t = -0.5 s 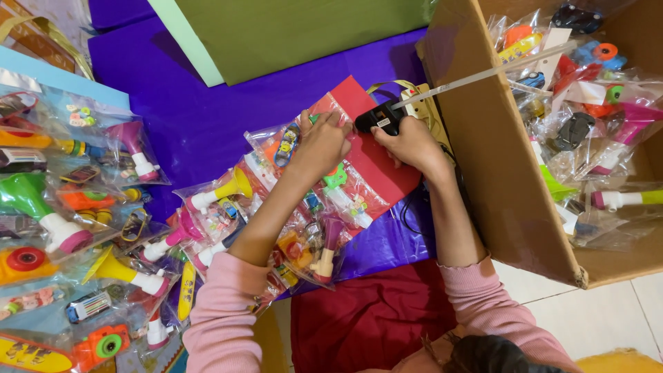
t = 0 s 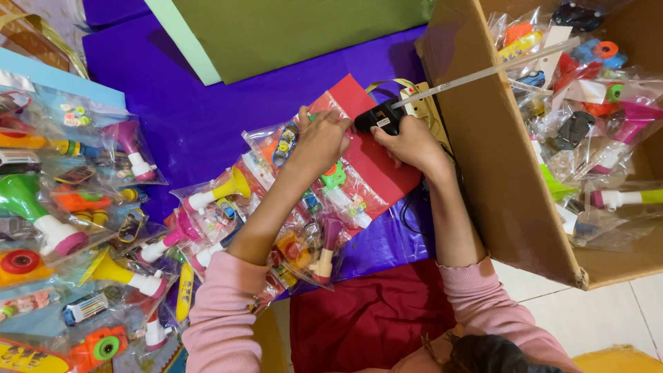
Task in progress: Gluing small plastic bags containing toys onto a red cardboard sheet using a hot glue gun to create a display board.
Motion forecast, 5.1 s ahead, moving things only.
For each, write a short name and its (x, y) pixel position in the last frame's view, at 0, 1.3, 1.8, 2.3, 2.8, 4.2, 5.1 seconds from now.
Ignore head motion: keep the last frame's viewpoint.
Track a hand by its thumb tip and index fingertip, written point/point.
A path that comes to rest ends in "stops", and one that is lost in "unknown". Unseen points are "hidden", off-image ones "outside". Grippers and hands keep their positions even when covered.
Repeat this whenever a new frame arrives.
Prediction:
right hand: (371, 134)/(386, 160) (372, 135)/(387, 160) (372, 135)/(387, 163) (371, 137)/(386, 165) (372, 139)/(388, 167) stops

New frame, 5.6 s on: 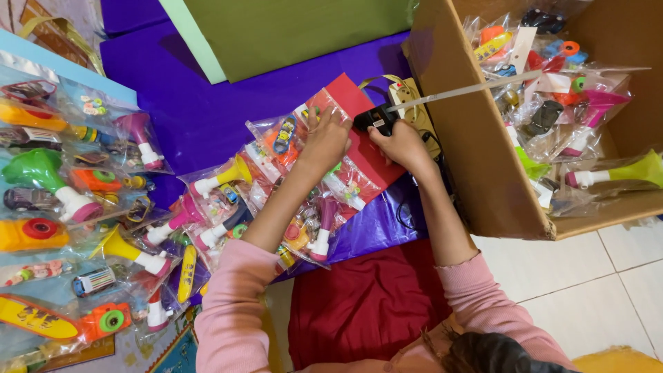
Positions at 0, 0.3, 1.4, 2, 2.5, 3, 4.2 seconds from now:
black hot glue gun: (376, 119) (376, 120) (367, 93) (381, 136) (380, 151) (376, 151) (403, 160)
left hand: (348, 140)/(349, 125) (346, 140)/(348, 125) (337, 136)/(341, 123) (348, 136)/(350, 125) (348, 143)/(350, 127) (349, 136)/(351, 126) (337, 118)/(331, 96)
right hand: (369, 134)/(381, 160) (368, 133)/(380, 160) (365, 106)/(386, 111) (388, 153)/(394, 131) (391, 161)/(391, 143) (395, 166)/(390, 144) (357, 143)/(350, 118)

